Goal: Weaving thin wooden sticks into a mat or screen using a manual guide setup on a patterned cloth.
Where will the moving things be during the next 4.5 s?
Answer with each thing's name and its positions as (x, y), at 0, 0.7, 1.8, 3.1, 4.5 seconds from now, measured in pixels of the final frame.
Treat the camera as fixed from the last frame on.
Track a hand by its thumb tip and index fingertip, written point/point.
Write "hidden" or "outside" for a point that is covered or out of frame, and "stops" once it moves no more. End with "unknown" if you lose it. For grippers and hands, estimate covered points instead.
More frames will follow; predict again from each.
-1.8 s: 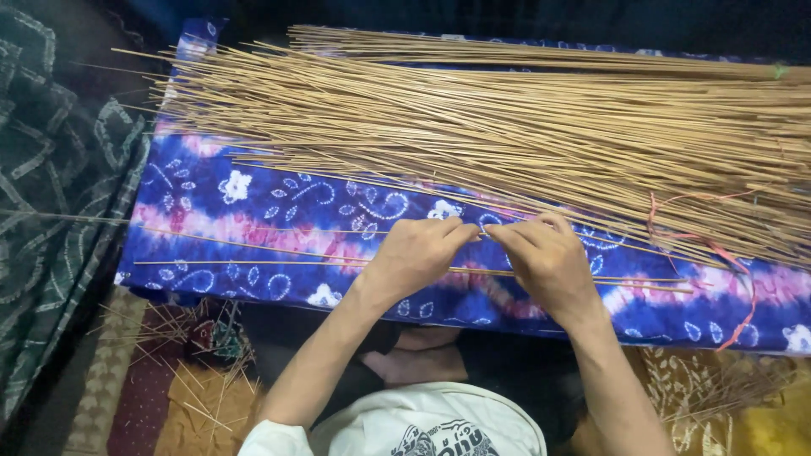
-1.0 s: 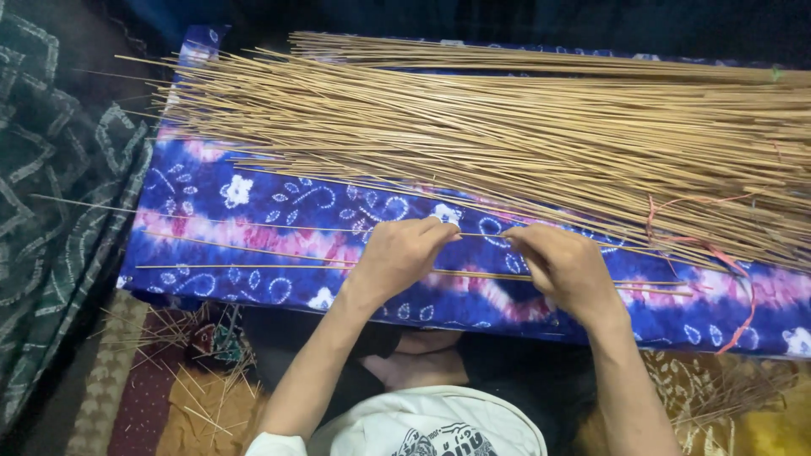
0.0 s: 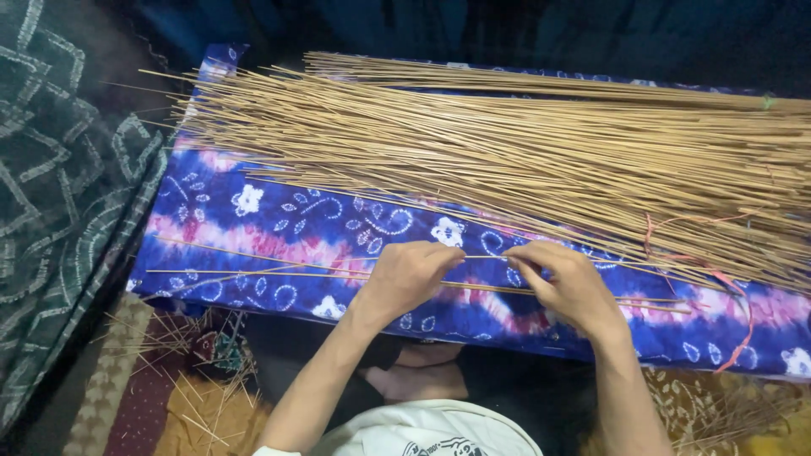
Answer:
thin wooden stick: (466, 256) (480, 261) (515, 264) (567, 261) (584, 270)
left hand: (454, 257)/(463, 254) (451, 263)/(458, 261) (444, 260)/(449, 261) (424, 257)/(431, 254) (418, 265)/(426, 263)
right hand: (518, 267)/(505, 259) (498, 272)/(486, 267) (475, 267)/(468, 262) (483, 262)/(475, 258) (455, 265)/(447, 267)

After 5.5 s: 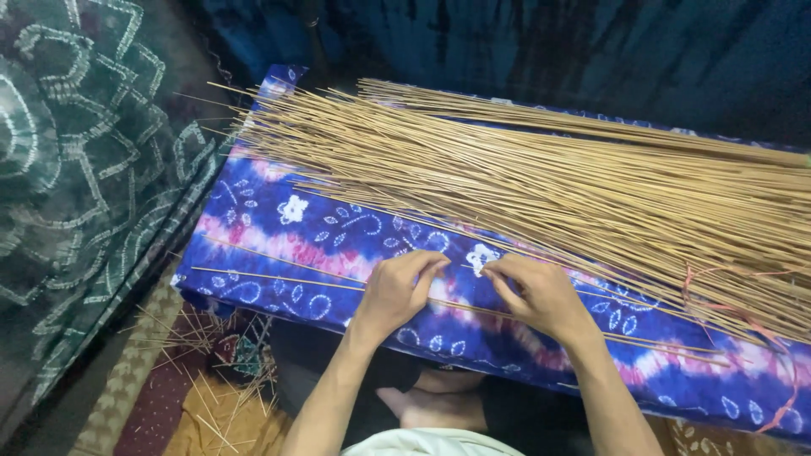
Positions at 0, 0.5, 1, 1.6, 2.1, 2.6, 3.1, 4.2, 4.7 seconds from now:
thin wooden stick: (640, 304) (640, 308) (612, 291) (561, 280) (525, 280) (482, 276) (447, 270) (452, 262) (444, 267)
left hand: (440, 265)/(449, 263) (443, 261)/(452, 246) (423, 250)/(437, 250) (440, 254)/(453, 256) (447, 260)/(459, 261) (460, 264)/(471, 265) (468, 269)/(478, 268) (455, 257)/(467, 259) (479, 267)/(486, 267)
right hand: (493, 278)/(486, 277) (481, 277)/(470, 274) (501, 276)/(489, 272) (503, 278)/(491, 276) (506, 283)/(492, 282) (503, 283)/(490, 283) (502, 285)/(487, 282) (513, 281)/(500, 279) (504, 282)/(491, 280)

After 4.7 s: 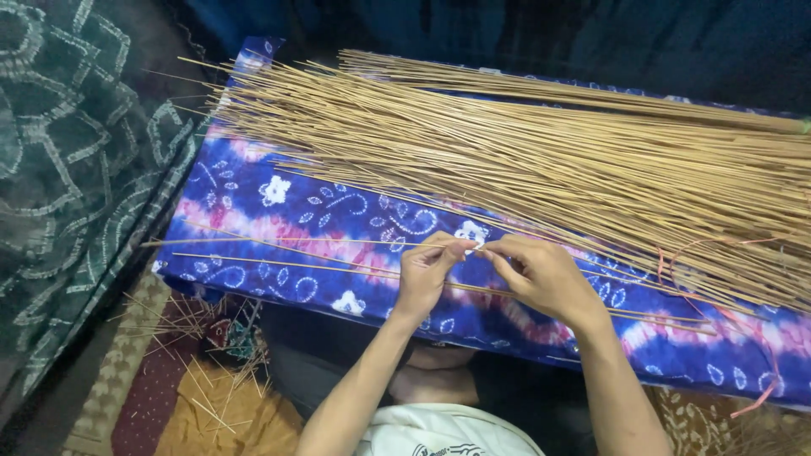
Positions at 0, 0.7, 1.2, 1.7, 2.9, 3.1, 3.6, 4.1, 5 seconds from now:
thin wooden stick: (433, 246) (406, 239) (384, 239) (350, 235) (326, 230) (271, 237) (230, 233) (262, 219) (384, 243)
left hand: (469, 244)/(477, 244) (465, 242)/(473, 246) (469, 245)/(476, 251) (463, 244)/(472, 249) (463, 245)/(469, 245) (479, 252)/(483, 253) (446, 237)/(455, 239) (484, 277)/(492, 277) (493, 264)/(510, 264)
right hand: (495, 259)/(481, 257) (502, 258)/(492, 257) (513, 261)/(503, 262) (521, 260)/(509, 262) (530, 265)/(517, 264) (523, 266)/(508, 268) (580, 248)/(570, 237) (523, 256)/(510, 249) (545, 279)/(534, 272)

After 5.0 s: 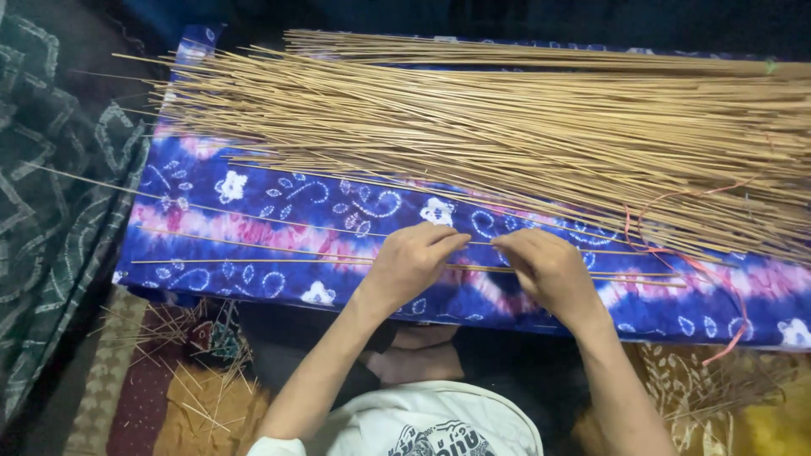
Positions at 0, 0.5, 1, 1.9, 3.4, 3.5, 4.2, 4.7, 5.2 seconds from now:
thin wooden stick: (340, 231) (389, 259) (390, 268) (403, 260) (358, 251) (348, 248) (408, 245) (408, 253) (413, 253)
pair of thin wooden sticks: (412, 265) (405, 262) (406, 270) (415, 264) (367, 252) (358, 251) (421, 246) (418, 253) (420, 255)
left hand: (452, 240)/(468, 238) (444, 266)/(448, 263) (442, 275)/(445, 261) (440, 272)/(435, 267) (484, 268)/(485, 266) (471, 265)/(474, 263) (446, 254)/(452, 251) (444, 253)/(453, 253) (427, 197)/(427, 187)
right hand: (506, 249)/(494, 243) (517, 271)/(517, 264) (519, 277)/(524, 273) (519, 276)/(530, 278) (508, 271)/(505, 244) (513, 271)/(503, 261) (530, 265)/(511, 255) (524, 268)/(513, 261) (503, 233)/(502, 220)

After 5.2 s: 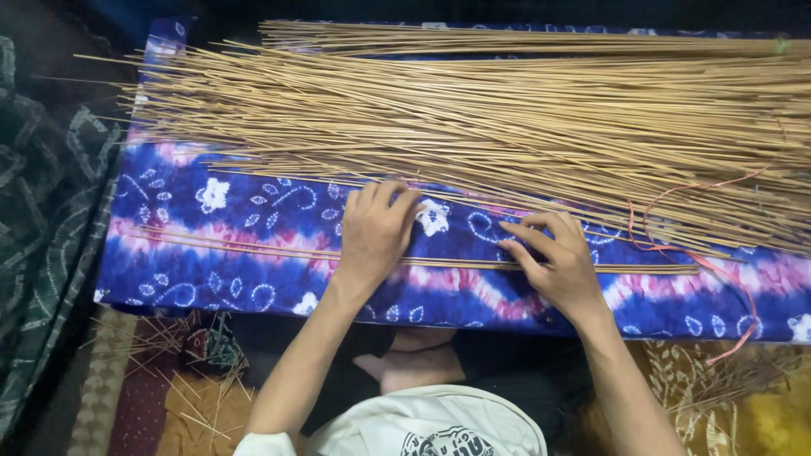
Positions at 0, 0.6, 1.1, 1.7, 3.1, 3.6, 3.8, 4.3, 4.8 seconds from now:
thin wooden stick: hidden hidden hidden (448, 185) (457, 191) (429, 195) (498, 206) (383, 210) (327, 222)
left hand: (421, 205)/(420, 195) (416, 174)/(411, 174) (397, 158)/(394, 157) (407, 187)/(394, 203) (447, 179)/(447, 173) (414, 196)/(419, 188) (434, 210)/(442, 202) (421, 206)/(435, 201) (412, 217)/(427, 211)
right hand: (503, 240)/(501, 226) (470, 185)/(468, 179) (473, 181)/(473, 177) (475, 182)/(477, 179) (475, 185)/(474, 180) (498, 188)/(490, 181) (467, 206)/(451, 199) (478, 203)/(470, 198) (498, 208)/(491, 203)

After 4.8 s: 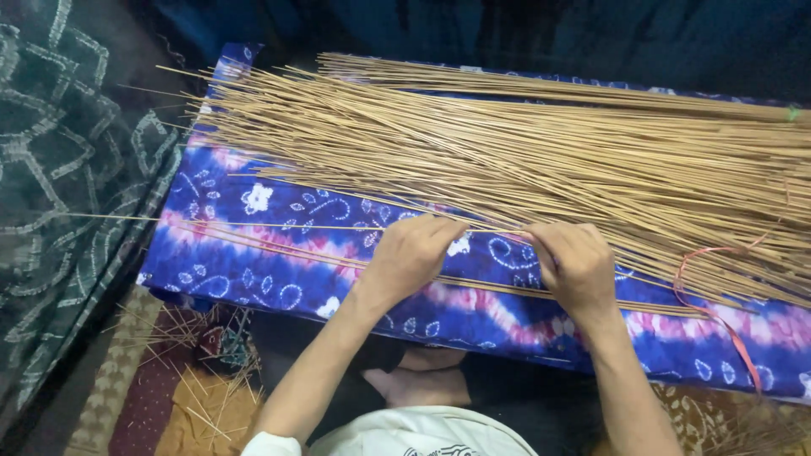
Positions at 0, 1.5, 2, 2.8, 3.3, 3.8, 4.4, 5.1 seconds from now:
thin wooden stick: (374, 228) (327, 238) (370, 242) (414, 243) (429, 243) (442, 249) (471, 242) (475, 249)
left hand: (452, 232)/(467, 228) (457, 240)/(471, 237) (459, 250)/(468, 247) (463, 246)/(470, 243) (446, 243)/(449, 241) (453, 249)/(456, 249) (441, 243)/(444, 241) (455, 249)/(459, 248)
right hand: (530, 234)/(525, 229) (515, 245)/(506, 242) (500, 255)/(487, 247) (502, 254)/(488, 245) (515, 254)/(500, 243) (508, 259)/(493, 248) (509, 252)/(498, 244) (495, 258)/(483, 251)

